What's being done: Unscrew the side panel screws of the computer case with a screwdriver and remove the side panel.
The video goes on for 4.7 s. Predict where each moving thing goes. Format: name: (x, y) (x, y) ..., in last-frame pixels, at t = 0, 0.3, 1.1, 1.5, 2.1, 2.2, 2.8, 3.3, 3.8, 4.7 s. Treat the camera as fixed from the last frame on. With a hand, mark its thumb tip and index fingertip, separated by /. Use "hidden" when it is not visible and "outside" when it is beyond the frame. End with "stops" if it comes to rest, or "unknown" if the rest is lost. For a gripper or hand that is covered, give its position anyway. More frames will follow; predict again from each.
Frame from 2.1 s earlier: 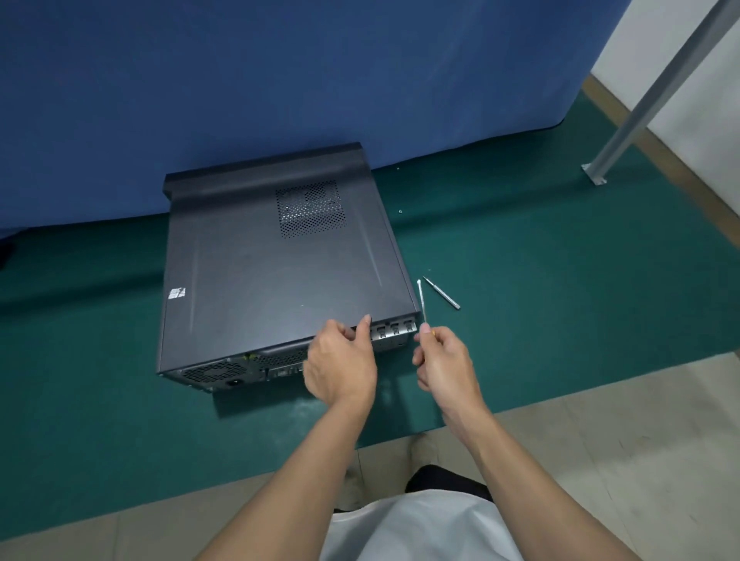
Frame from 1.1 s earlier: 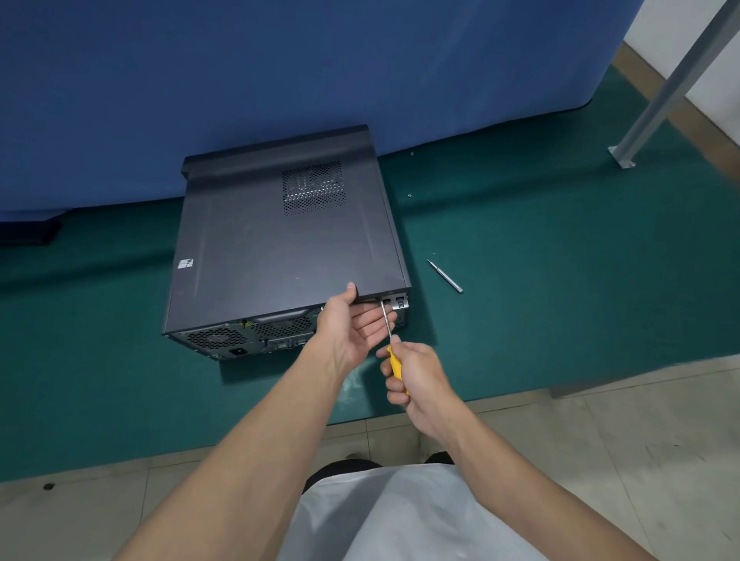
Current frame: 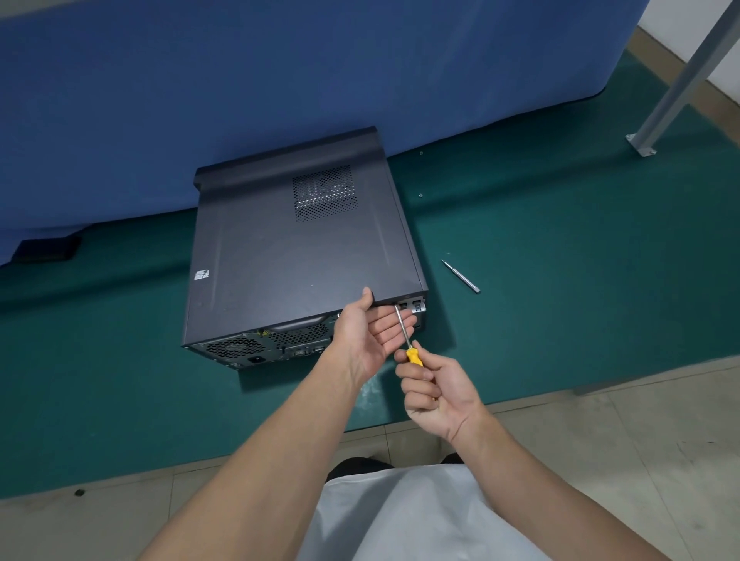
left hand: (374, 290)/(401, 312) (372, 290)/(401, 312) (411, 318)/(405, 313) (408, 313)/(405, 310) (404, 314)/(407, 313) (402, 315)/(406, 314) (408, 319)/(404, 314) (413, 318)/(403, 312) (407, 316)/(399, 312) (415, 320)/(407, 315)
right hand: (409, 345)/(401, 357) (407, 340)/(401, 355) (407, 331)/(397, 360) (406, 339)/(403, 368) (407, 348)/(401, 367) (400, 353)/(402, 370) (406, 366)/(404, 370) (411, 362)/(409, 362) (401, 368)/(398, 370) (400, 367)/(402, 367)

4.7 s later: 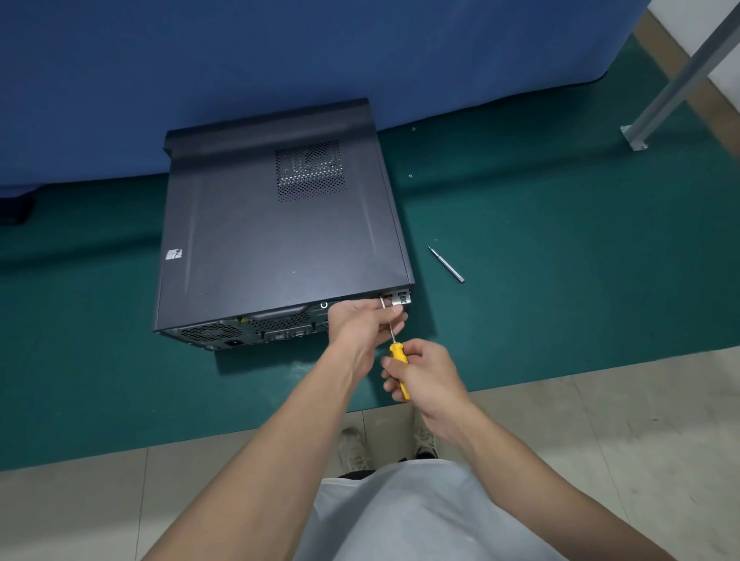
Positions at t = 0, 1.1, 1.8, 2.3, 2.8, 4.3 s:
yellow-handled screwdriver: (397, 350) (396, 363) (394, 355) (403, 352) (457, 300) (422, 138)
left hand: (399, 314)/(392, 308) (385, 312)/(385, 310) (386, 311)/(392, 311) (385, 299)/(383, 304) (404, 297)/(403, 296) (358, 168)/(330, 156)
right hand: (382, 361)/(384, 361) (384, 352)/(378, 361) (385, 357)/(378, 362) (392, 356)/(400, 354) (422, 299)/(437, 315) (425, 134)/(427, 136)

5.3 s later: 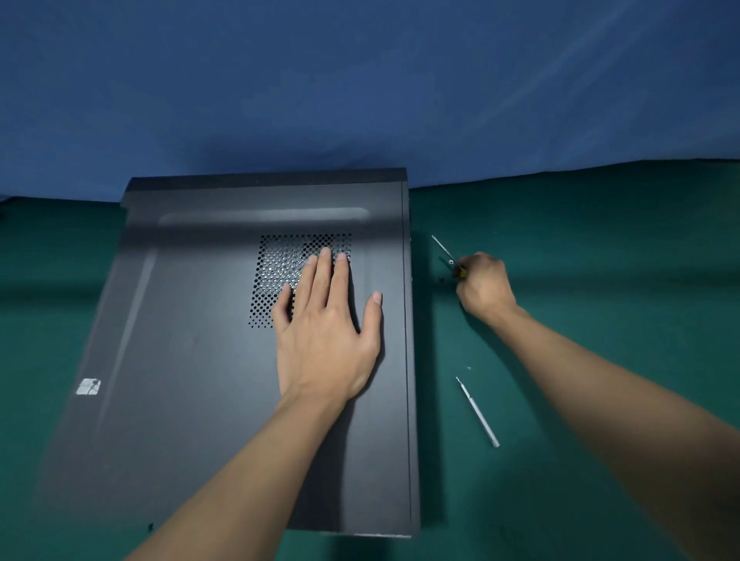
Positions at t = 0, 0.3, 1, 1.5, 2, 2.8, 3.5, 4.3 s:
yellow-handled screwdriver: (458, 267) (485, 285) outside outside outside outside outside outside
dark gray vented side panel: (254, 335) (254, 335) (262, 336) (260, 344) (261, 343) (228, 351) (390, 311) outside
left hand: (374, 295)/(338, 254) (367, 299)/(339, 261) (211, 503)/(208, 424) (168, 485)/(186, 453) (170, 487)/(192, 454) (88, 505)/(120, 459) (253, 538)/(275, 515) (551, 549)/(610, 539)
right hand: (475, 280)/(457, 277) (478, 291)/(463, 285) (245, 511)/(253, 556) (212, 503)/(227, 520) (210, 505)/(243, 507) (138, 544)/(193, 544) outside outside

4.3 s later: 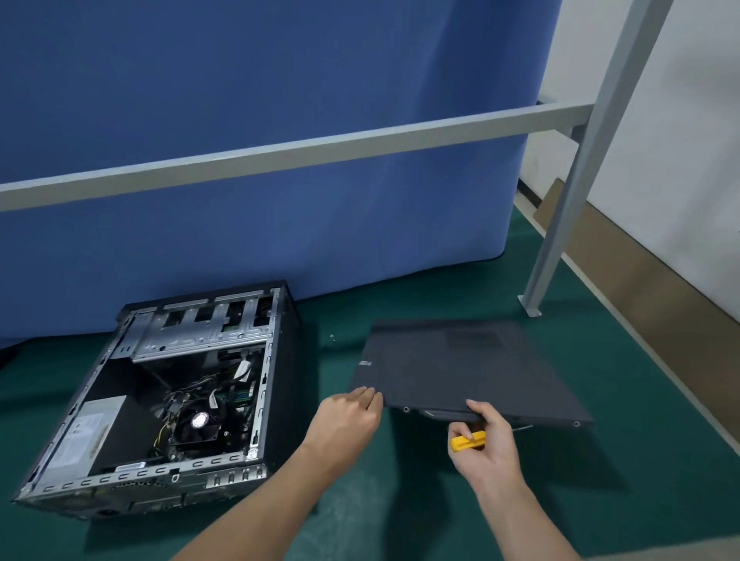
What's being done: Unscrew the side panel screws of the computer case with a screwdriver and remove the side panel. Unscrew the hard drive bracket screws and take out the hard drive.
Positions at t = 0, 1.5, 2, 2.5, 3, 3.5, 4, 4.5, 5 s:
yellow-handled screwdriver: (480, 437) (335, 412) (268, 388) (279, 323) (269, 291) (262, 295) (246, 296) (249, 304) (248, 302)
dark gray vented side panel: (462, 368) (450, 398) stops
left hand: (337, 449)/(360, 429) (263, 437)/(270, 403) (220, 465)/(237, 443) (232, 382)/(238, 366) (257, 358)/(256, 330) (258, 358)/(262, 333) stops
right hand: (461, 402)/(480, 412) (328, 424)/(323, 426) (265, 397)/(265, 386) (273, 321)/(279, 317) (265, 289)/(267, 281) (259, 292)/(260, 285) (247, 297)/(239, 296) (255, 293)/(259, 297) (249, 301)/(261, 295)

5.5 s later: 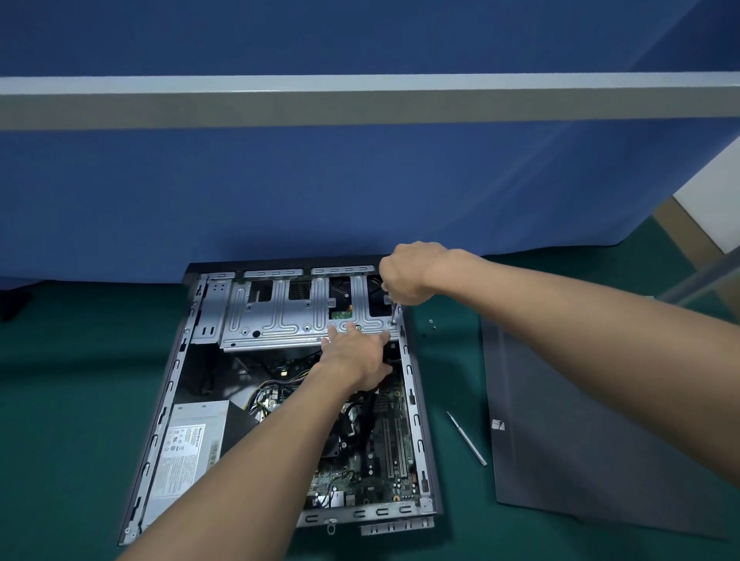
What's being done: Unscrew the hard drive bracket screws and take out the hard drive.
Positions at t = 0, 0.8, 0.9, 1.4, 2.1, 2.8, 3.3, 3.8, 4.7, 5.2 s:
right hand: (395, 279)/(406, 286) (407, 281)/(398, 288) (390, 290)/(399, 283) (374, 285)/(405, 277) (400, 277)/(404, 281) (377, 273)/(404, 277) (390, 274)/(411, 280) (401, 278)/(406, 279) (405, 286)/(399, 287) (384, 299)/(406, 289)

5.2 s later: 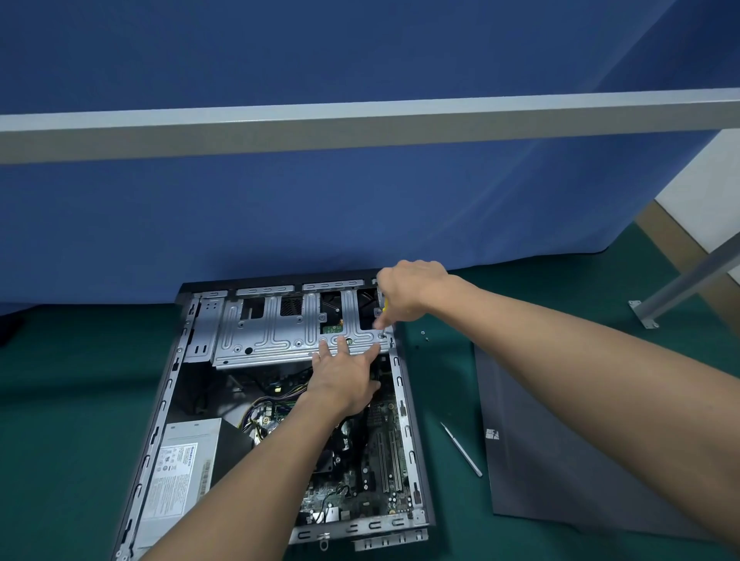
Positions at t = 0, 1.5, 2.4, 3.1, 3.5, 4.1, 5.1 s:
yellow-handled screwdriver: (385, 307) (385, 315) (385, 315) (386, 315) (386, 317) (384, 304) (414, 275)
left hand: (376, 377)/(373, 336) (377, 377)/(373, 336) (377, 376)/(373, 337) (377, 377)/(373, 335) (377, 377)/(375, 337) (377, 360)/(365, 347) (377, 331)/(378, 331)
right hand: (373, 312)/(394, 301) (379, 291)/(395, 293) (388, 296)/(392, 298) (367, 286)/(397, 292) (368, 281)/(393, 271) (389, 295)/(387, 290) (413, 272)/(414, 266)

